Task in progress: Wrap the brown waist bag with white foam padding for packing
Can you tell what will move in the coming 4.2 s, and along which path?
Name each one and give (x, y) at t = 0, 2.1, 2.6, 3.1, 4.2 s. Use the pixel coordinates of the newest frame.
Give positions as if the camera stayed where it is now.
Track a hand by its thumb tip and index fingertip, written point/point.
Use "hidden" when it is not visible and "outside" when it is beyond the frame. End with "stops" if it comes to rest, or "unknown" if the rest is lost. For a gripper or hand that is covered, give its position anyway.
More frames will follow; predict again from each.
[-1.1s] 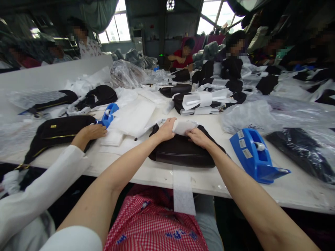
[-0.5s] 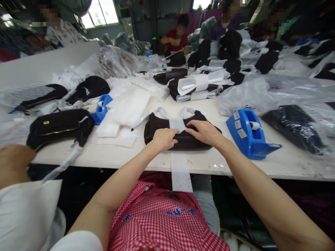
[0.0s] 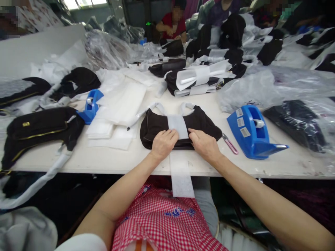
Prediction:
narrow white foam strip: (178, 128) hidden (178, 115) (176, 128) (178, 124)
folded white foam sheet: (127, 100) (120, 108) (122, 95) (223, 190) (181, 146)
right hand: (192, 139)/(189, 138) (130, 113)/(136, 111) (136, 96)/(135, 97) (238, 154)/(231, 155) (194, 132)/(192, 133)

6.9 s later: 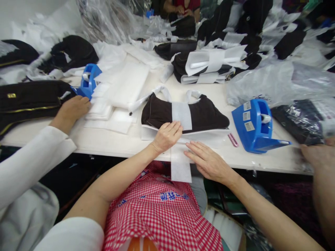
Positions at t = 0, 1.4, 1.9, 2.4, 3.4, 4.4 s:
folded white foam sheet: (184, 137) (182, 136) (182, 138) (182, 137) (181, 138) (176, 134)
left hand: (179, 132)/(182, 129) (173, 135)/(181, 131) (174, 135)/(181, 131) (177, 145)/(181, 132) (175, 130)/(177, 114) (178, 126)/(185, 115)
right hand: (197, 163)/(185, 155) (190, 138)/(186, 134) (190, 139)/(186, 139) (190, 139)/(184, 134) (187, 128)/(186, 128) (190, 124)/(188, 121)

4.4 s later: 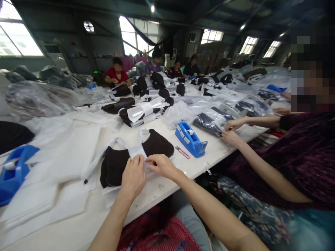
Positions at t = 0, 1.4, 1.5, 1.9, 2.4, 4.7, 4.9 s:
narrow white foam strip: (138, 153) (139, 161) (140, 158) (138, 158) (138, 157) (141, 157) (141, 156)
piece of clear tape: hidden hidden (192, 157) (139, 149) (140, 154) hidden hidden

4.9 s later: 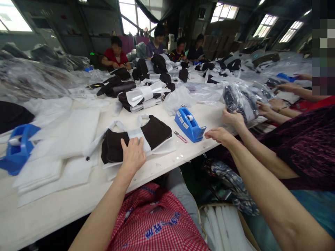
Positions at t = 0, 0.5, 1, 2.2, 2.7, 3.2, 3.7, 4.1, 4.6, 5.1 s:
brown waist bag: (137, 140) (136, 142) (137, 142) (139, 141) (134, 142) (138, 142) (142, 126) (161, 94) (161, 116) (157, 127)
narrow white foam strip: (139, 138) (136, 140) (137, 142) (139, 143) (136, 145) (137, 144) (146, 129) (157, 107) (162, 115) (160, 125)
folded white foam sheet: (144, 157) (144, 160) (145, 160) (144, 159) (142, 158) (139, 160) (138, 131) (194, 82) (160, 151) (155, 161)
piece of clear tape: (204, 135) (138, 138) (130, 138) (133, 138) hidden hidden hidden hidden hidden hidden
left hand: (142, 151)/(143, 140) (142, 152)/(142, 143) (142, 154)/(141, 144) (141, 152)/(140, 143) (124, 155)/(128, 149) (96, 159)/(99, 162) (98, 140)/(110, 137) (118, 147)/(125, 146) (128, 146)/(132, 136) (129, 146)/(126, 137)
right hand: (203, 137)/(207, 141) (144, 136)/(141, 137) (131, 138)/(131, 138) (130, 135)/(135, 133) (155, 136)/(157, 140) (156, 157)/(146, 150) (148, 136)/(147, 126) (160, 111)/(169, 106) (169, 125)/(171, 121) (165, 135)/(164, 131)

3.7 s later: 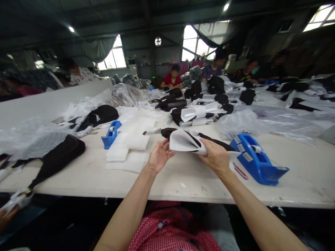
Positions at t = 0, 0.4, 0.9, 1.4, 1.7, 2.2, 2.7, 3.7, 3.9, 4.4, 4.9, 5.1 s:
brown waist bag: (195, 139) (227, 113) (222, 134) (212, 145) (210, 145) (206, 151) (202, 148) (193, 150) stops
narrow white foam strip: (198, 143) (218, 125) (223, 134) (216, 144) (215, 144) (214, 144) (209, 145) (194, 153) stops
folded white foam sheet: (189, 143) (282, 105) (213, 170) (203, 179) (202, 180) (204, 188) (200, 184) (188, 166) stops
left hand: (160, 140)/(168, 141) (171, 151)/(175, 153) (183, 153)/(185, 146) (181, 153)/(178, 145) (180, 155)/(177, 145) (171, 130)/(174, 125) (166, 140)/(171, 141) (172, 141)/(170, 137) (180, 156)/(179, 155) (186, 173)/(186, 167) (189, 168)/(188, 171) (187, 167)/(186, 170)
right hand: (199, 150)/(200, 140) (223, 129)/(234, 126) (229, 147)/(231, 142) (219, 156)/(217, 151) (219, 157)/(216, 152) (217, 158)/(211, 153) (216, 156)/(212, 152) (200, 168)/(200, 172) (207, 171)/(205, 172) (210, 173)/(208, 166) (206, 172)/(206, 170) (208, 171)/(206, 171)

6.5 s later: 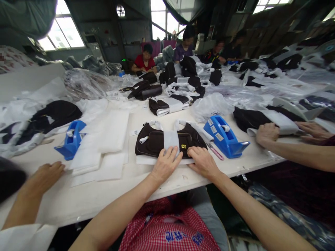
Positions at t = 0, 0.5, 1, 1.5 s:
left hand: (177, 162)/(182, 154) (168, 144)/(167, 133) (168, 136)/(165, 133) (165, 140)/(160, 132)
right hand: (191, 160)/(189, 157) (186, 148)/(183, 137) (180, 139)/(179, 134) (176, 143)/(178, 133)

